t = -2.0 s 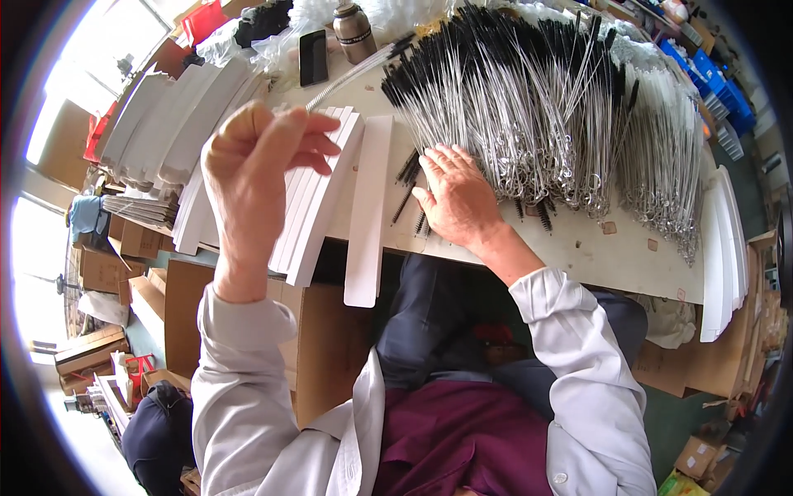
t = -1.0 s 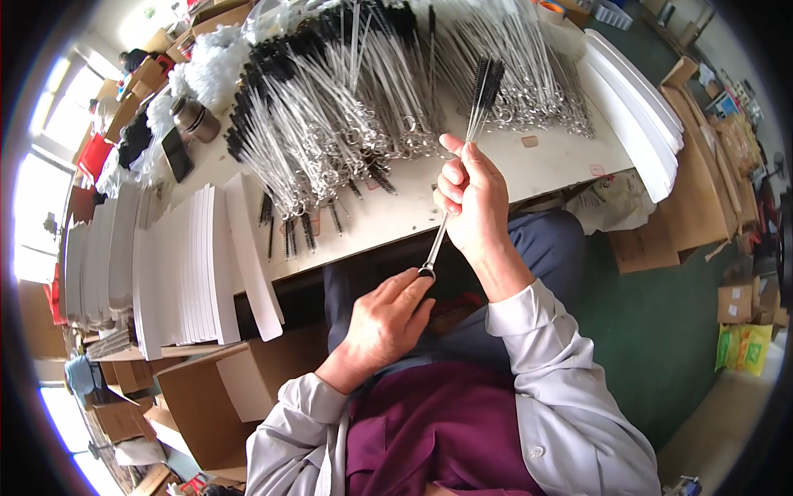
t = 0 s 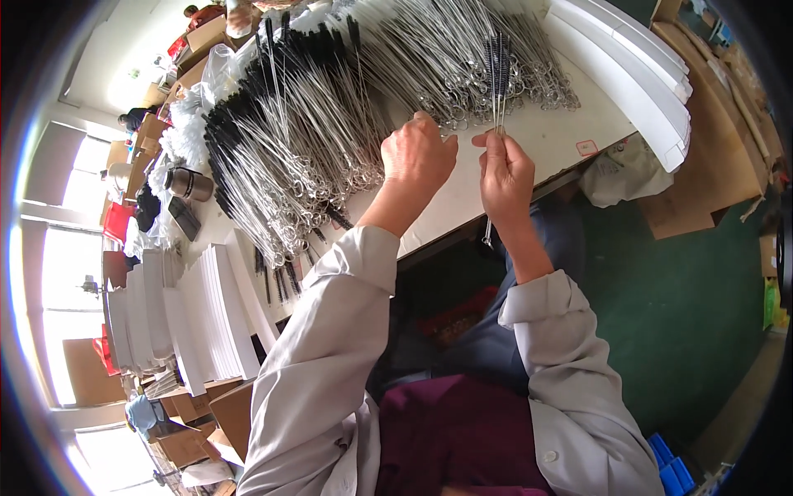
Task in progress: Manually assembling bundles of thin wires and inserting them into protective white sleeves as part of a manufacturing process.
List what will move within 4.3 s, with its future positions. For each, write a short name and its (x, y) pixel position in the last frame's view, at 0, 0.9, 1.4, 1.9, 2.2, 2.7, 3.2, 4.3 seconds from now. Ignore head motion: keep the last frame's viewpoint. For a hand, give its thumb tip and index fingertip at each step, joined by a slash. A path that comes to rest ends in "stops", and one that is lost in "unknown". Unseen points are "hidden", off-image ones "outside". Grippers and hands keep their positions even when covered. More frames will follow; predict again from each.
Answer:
bunch of black-bristled wire brushes: (498, 130) (491, 127) (483, 118) (415, 84) (418, 86) (392, 103) (360, 242) (380, 271)
bunch of white-bristled wire brushes: hidden (376, 75) (374, 67) (348, 66) (297, 75) (252, 181) (360, 256) (382, 273)
left hand: (449, 138)/(423, 133) (390, 107)/(386, 105) (359, 76)/(364, 79) (345, 91)/(343, 93) (229, 107)/(244, 95) (127, 193)/(151, 188) (252, 214)/(258, 218) (273, 311)/(256, 321)
right hand: (490, 136)/(474, 146) (486, 139)/(470, 148) (476, 117)/(457, 133) (408, 76)/(395, 89) (408, 75)/(398, 86) (376, 100)/(373, 130) (365, 243)/(365, 267) (389, 279)/(400, 291)

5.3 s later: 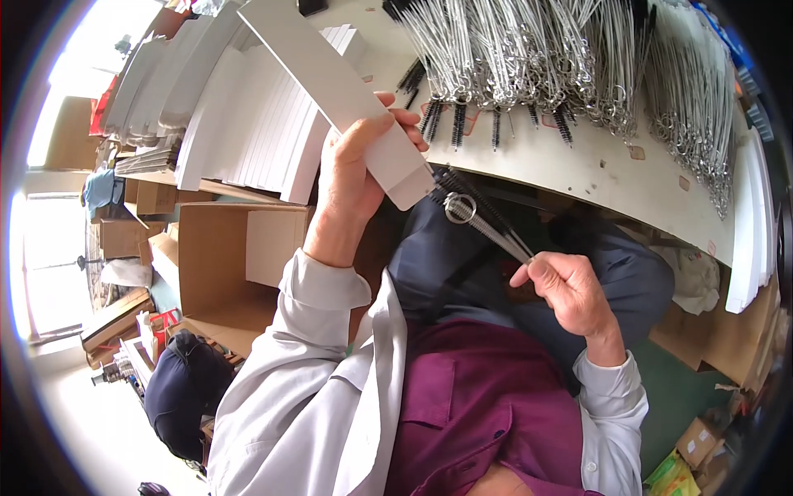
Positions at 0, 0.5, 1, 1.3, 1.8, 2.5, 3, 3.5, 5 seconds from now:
bunch of black-bristled wire brushes: (493, 229) (504, 232) hidden hidden hidden (571, 248) hidden hidden hidden
bunch of white-bristled wire brushes: (502, 242) (508, 245) hidden hidden hidden (559, 261) (549, 261) (541, 259) hidden
long white cardboard sleeve box: (332, 97) (375, 94) (438, 141) (461, 172) (498, 242) (486, 261) (482, 261) (482, 264) (498, 264)
left hand: (385, 117)/(393, 98) (422, 113)/(444, 110) (488, 168)/(516, 173) (504, 189)/(531, 190) (532, 286)/(564, 237) (511, 277)/(513, 247) (511, 276)/(508, 245) (512, 279)/(509, 249) (518, 284)/(525, 236)
right hand: (531, 261)/(522, 281) (532, 263)/(525, 286) (532, 227)/(521, 231) (546, 237)/(541, 240) (573, 269)/(573, 267) (624, 227)/(624, 245) (594, 237)/(577, 234) (557, 243)/(554, 239) (534, 265)/(538, 248)

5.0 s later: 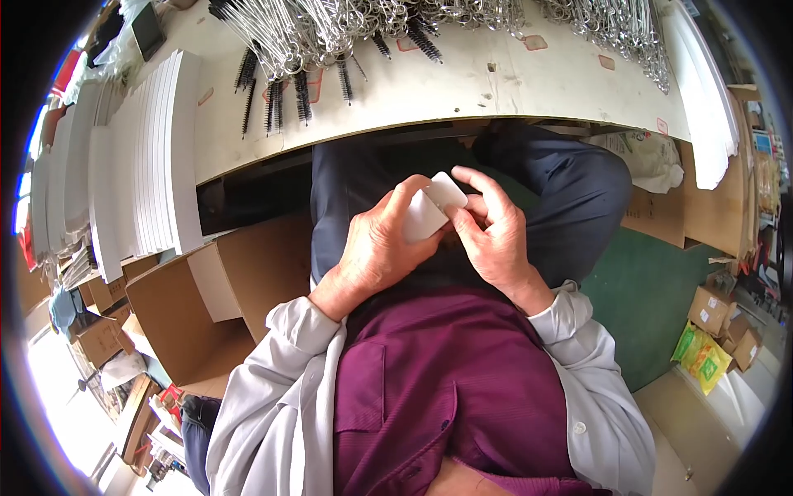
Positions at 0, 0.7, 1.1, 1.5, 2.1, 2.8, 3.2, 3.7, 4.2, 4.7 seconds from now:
long white cardboard sleeve box: (403, 226) (408, 229) (406, 231) (405, 233) (399, 227) (315, 225) (98, 225) (91, 214) (85, 202) (85, 202)
left hand: (442, 233)/(428, 180) (436, 230)/(422, 191) (437, 232)/(425, 196) (435, 233)/(423, 196) (427, 227)/(409, 186) (330, 249)/(316, 223) (137, 203)/(126, 195) (111, 196)/(100, 194) (114, 178)/(95, 173) (239, 116)/(214, 106)
right hand: (451, 207)/(448, 187) (434, 209)/(438, 206) (443, 200)/(446, 208) (442, 200)/(447, 212) (418, 224)/(420, 186) (432, 146)/(428, 131) (444, 88)/(441, 83) (445, 89)/(445, 84) (439, 92)/(438, 90) (626, 113)/(636, 105)

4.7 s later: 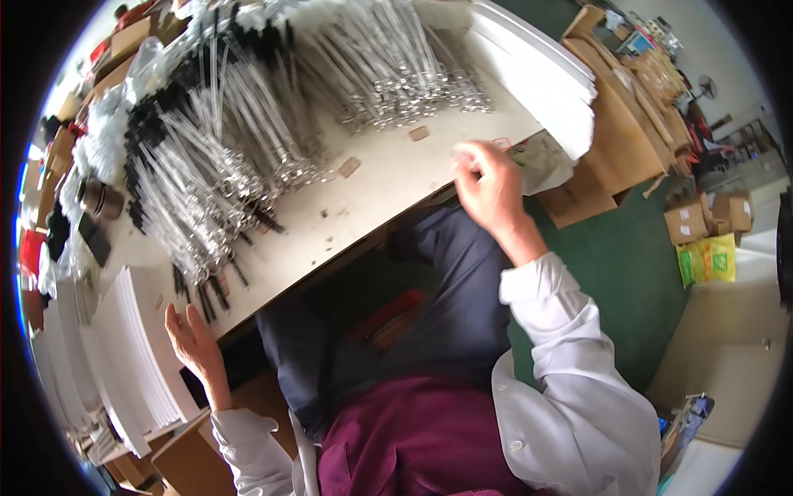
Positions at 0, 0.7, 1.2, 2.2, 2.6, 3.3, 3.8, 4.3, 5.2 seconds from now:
long white cardboard sleeve box: (535, 77) (535, 77) (536, 64) (297, 314) (294, 324) (298, 330) (298, 330) (305, 318) (301, 261)
left hand: (188, 309)/(168, 303) (190, 304)/(173, 298) (202, 315)/(186, 299) (332, 313)/(312, 268) (329, 316)/(310, 275) (338, 320)/(319, 281) (338, 321)/(320, 283) (339, 316)/(317, 275) (313, 286)/(283, 245)
right hand: (459, 162)/(464, 148) (555, 133)/(567, 109) (549, 125)/(571, 99) (377, 285)/(367, 253) (360, 294)/(361, 259) (353, 294)/(356, 283) (368, 292)/(366, 267) (368, 298)/(337, 265) (358, 247)/(332, 213)

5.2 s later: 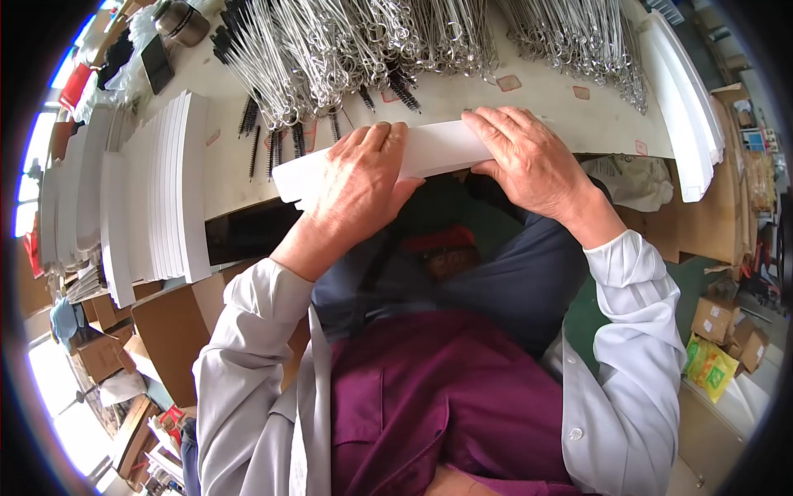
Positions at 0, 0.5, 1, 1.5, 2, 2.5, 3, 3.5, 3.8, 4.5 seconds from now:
long white cardboard sleeve box: (403, 151) (409, 146) (421, 150) (424, 152) (430, 154) (383, 233) (381, 239) (392, 252) (393, 259) (396, 263)
left hand: (412, 183)/(403, 125) (426, 165)/(414, 118) (395, 180)/(398, 131) (341, 198)/(349, 153) (334, 198)/(343, 160) (373, 268)/(367, 208) (397, 256)/(374, 220) (415, 267)/(396, 218) (418, 267)/(408, 223) (420, 265)/(403, 235)
right hand: (481, 166)/(474, 119) (489, 151)/(474, 112) (450, 170)/(436, 128) (515, 151)/(516, 103) (511, 154)/(522, 106) (465, 203)/(446, 176) (443, 234)/(449, 204) (424, 247)/(423, 241) (418, 257)/(418, 251) (415, 247)/(415, 240)

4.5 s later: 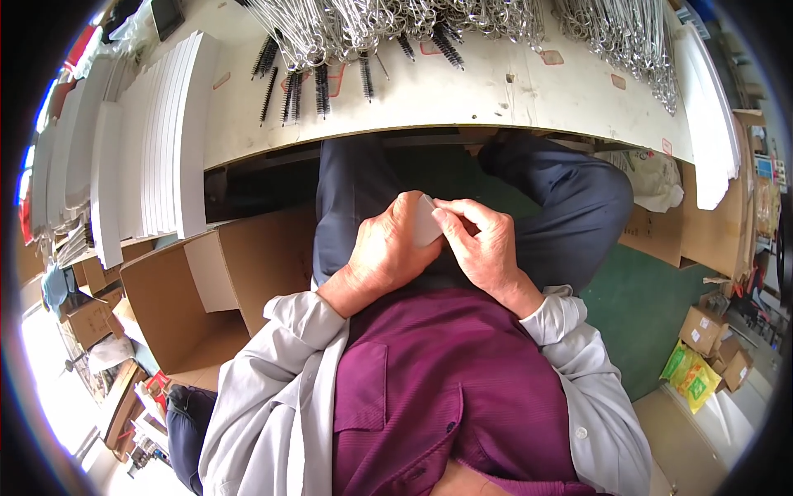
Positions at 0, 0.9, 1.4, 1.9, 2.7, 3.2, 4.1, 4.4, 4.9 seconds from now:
long white cardboard sleeve box: (411, 228) (416, 235) (414, 229) (404, 223) (229, 140) stops
left hand: (438, 232)/(422, 198) (443, 240)/(428, 201) (435, 234)/(417, 194) (431, 228)/(413, 188) (244, 79)/(218, 88) (292, 77)/(300, 64) (291, 56)/(288, 69) (307, 58)/(304, 74) (305, 50)/(308, 65)
right hand: (436, 212)/(437, 205) (446, 201)/(449, 215) (429, 225)/(432, 191) (422, 221)/(424, 186) (493, 100)/(493, 92) (495, 102)/(494, 96) (337, 73)/(324, 56) (315, 60)/(313, 48) (321, 52)/(323, 38)

